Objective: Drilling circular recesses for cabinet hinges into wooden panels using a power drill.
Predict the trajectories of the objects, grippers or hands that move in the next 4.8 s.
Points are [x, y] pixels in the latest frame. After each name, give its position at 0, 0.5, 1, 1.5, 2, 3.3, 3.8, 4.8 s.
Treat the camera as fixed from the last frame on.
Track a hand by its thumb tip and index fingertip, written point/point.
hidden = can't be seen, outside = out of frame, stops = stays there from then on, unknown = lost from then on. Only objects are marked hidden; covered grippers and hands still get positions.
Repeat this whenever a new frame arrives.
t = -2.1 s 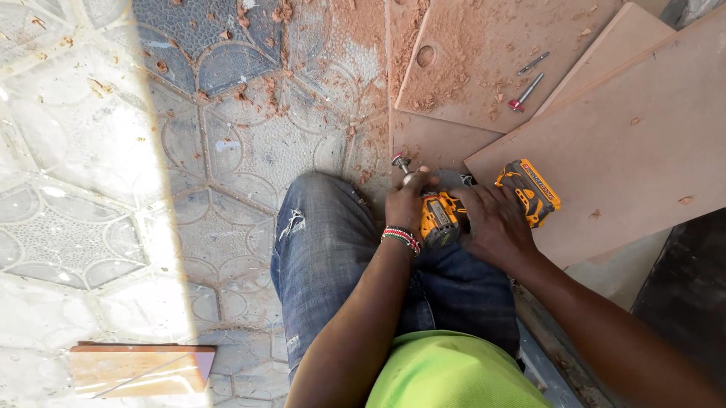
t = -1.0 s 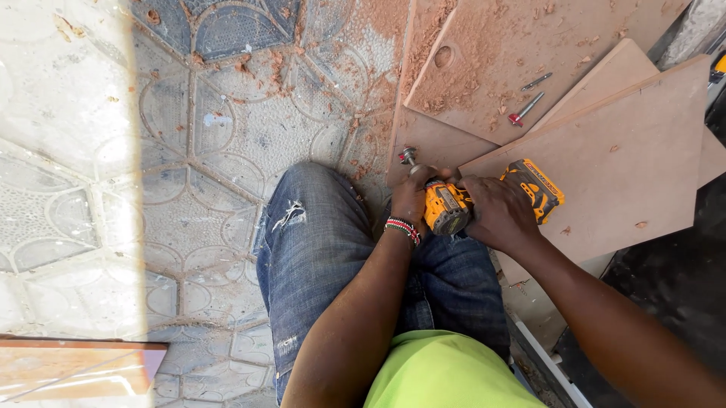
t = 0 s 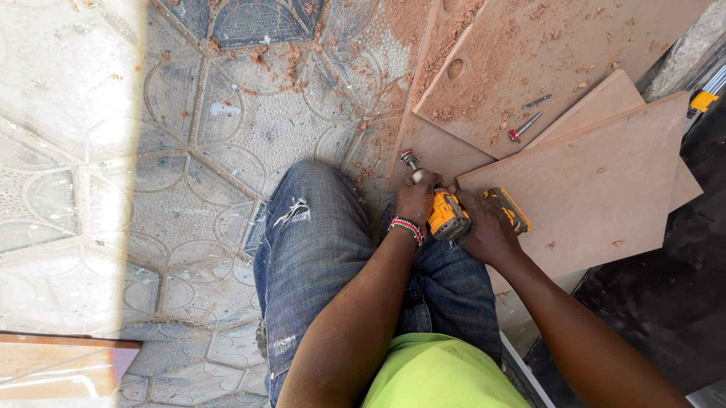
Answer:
orange cordless drill: [463, 213] [466, 209] [469, 206] [467, 203] [463, 203] [461, 206] [451, 204] [508, 185]
left hand: [446, 172]/[439, 175] [443, 170]/[434, 167] [442, 169]/[434, 166] [439, 168]/[432, 165] [432, 169]/[427, 167] [431, 170]/[423, 168] [427, 166]/[422, 167] [462, 185]/[480, 166]
right hand: [454, 230]/[454, 192] [456, 224]/[456, 190] [465, 217]/[459, 186] [470, 215]/[459, 182] [459, 209]/[452, 182] [455, 218]/[448, 188] [462, 217]/[450, 186] [449, 208]/[461, 211]

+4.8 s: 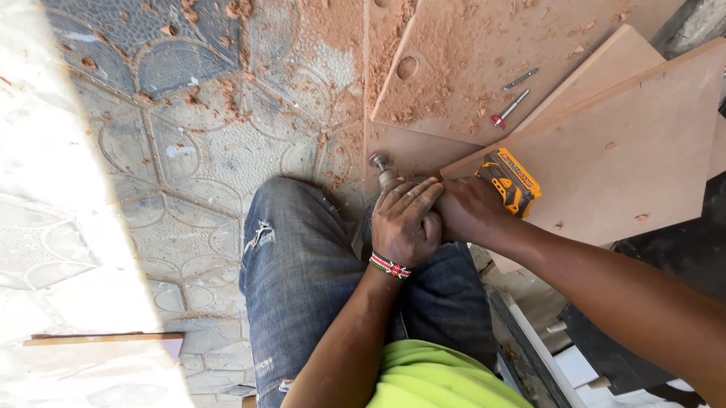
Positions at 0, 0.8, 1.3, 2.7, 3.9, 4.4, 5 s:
orange cordless drill: [490, 190] [492, 197] [495, 201] [479, 209] [469, 209] stops
left hand: [426, 208]/[445, 184] [425, 208]/[446, 188] [422, 208]/[442, 189] [418, 204]/[429, 194] [418, 199]/[425, 187] [415, 195]/[421, 187] [417, 191]/[420, 186]
right hand: [432, 211]/[448, 213] [419, 214]/[441, 215] [419, 208]/[437, 211] [407, 219]/[416, 201] [403, 203]/[426, 210] [408, 194]/[425, 207] [408, 197]/[427, 210]

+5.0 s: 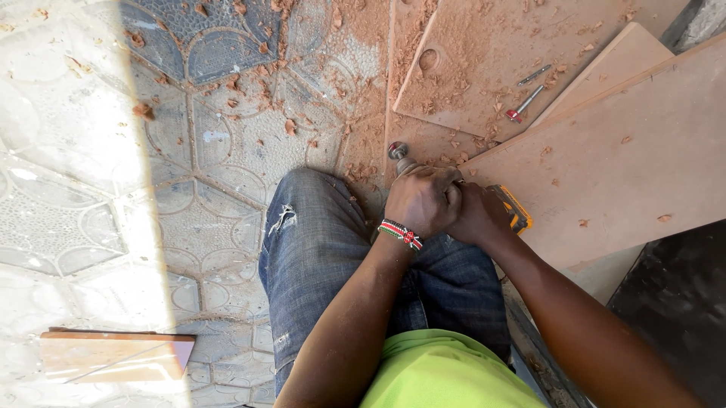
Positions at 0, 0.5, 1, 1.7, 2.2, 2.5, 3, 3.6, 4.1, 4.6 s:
orange cordless drill: [501, 207] [505, 210] [502, 210] [497, 205] [503, 216] [508, 211] [508, 266] [528, 302] [544, 339] [537, 346]
brown wooden panel: [618, 156] [618, 156] [618, 156] [618, 156] [618, 156] [618, 156] [618, 156] [615, 193] [655, 210] outside
left hand: [450, 186]/[453, 183] [450, 185]/[455, 183] [449, 187]/[452, 190] [446, 185]/[448, 193] [449, 186]/[451, 190] [441, 167]/[448, 173] [410, 149]/[415, 149] [527, 161]/[481, 152] [583, 200]/[538, 187] [695, 297]/[632, 281]
right hand: [438, 197]/[455, 211] [438, 193]/[453, 210] [440, 193]/[450, 215] [425, 216]/[443, 210] [430, 204]/[444, 210] [427, 195]/[442, 199] [502, 282]/[511, 250] [515, 314]/[519, 309] [523, 334]/[528, 315] [518, 336]/[523, 323]

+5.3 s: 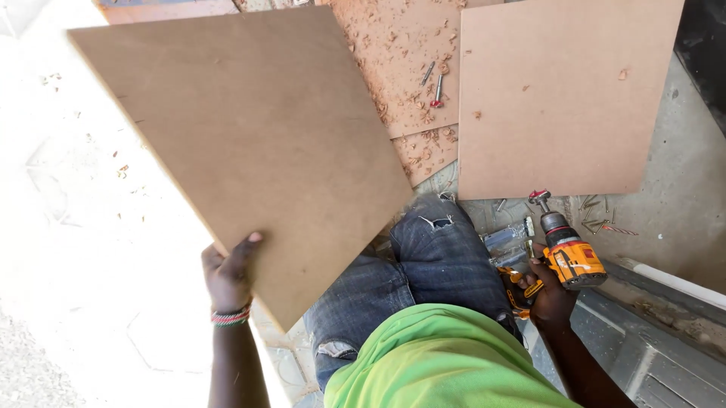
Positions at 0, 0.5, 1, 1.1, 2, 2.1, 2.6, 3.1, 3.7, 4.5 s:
orange cordless drill: [563, 261] [555, 249] [535, 230] [524, 225] [496, 198] [484, 189] [367, 147] [307, 167] [298, 158] [291, 167]
brown wooden panel: [255, 147] [338, 69] [342, 64] [339, 76] [319, 69] stops
left hand: [256, 236]/[253, 243] [301, 134]/[282, 128] [298, 112]/[270, 122] [301, 129]/[277, 139] [247, 167]/[208, 177] [250, 164]/[213, 174] [239, 153]/[210, 156] [269, 175]/[271, 161] [269, 152]/[276, 151] [266, 156]/[273, 155]
right hand: [531, 253]/[538, 266] [523, 242]/[525, 254] [507, 241]/[509, 222] [503, 239]/[504, 228] [497, 220]/[495, 200] [499, 207]/[477, 175] [384, 162]/[348, 132] [322, 172]/[295, 160] [309, 175]/[296, 148] [290, 181]/[280, 163]

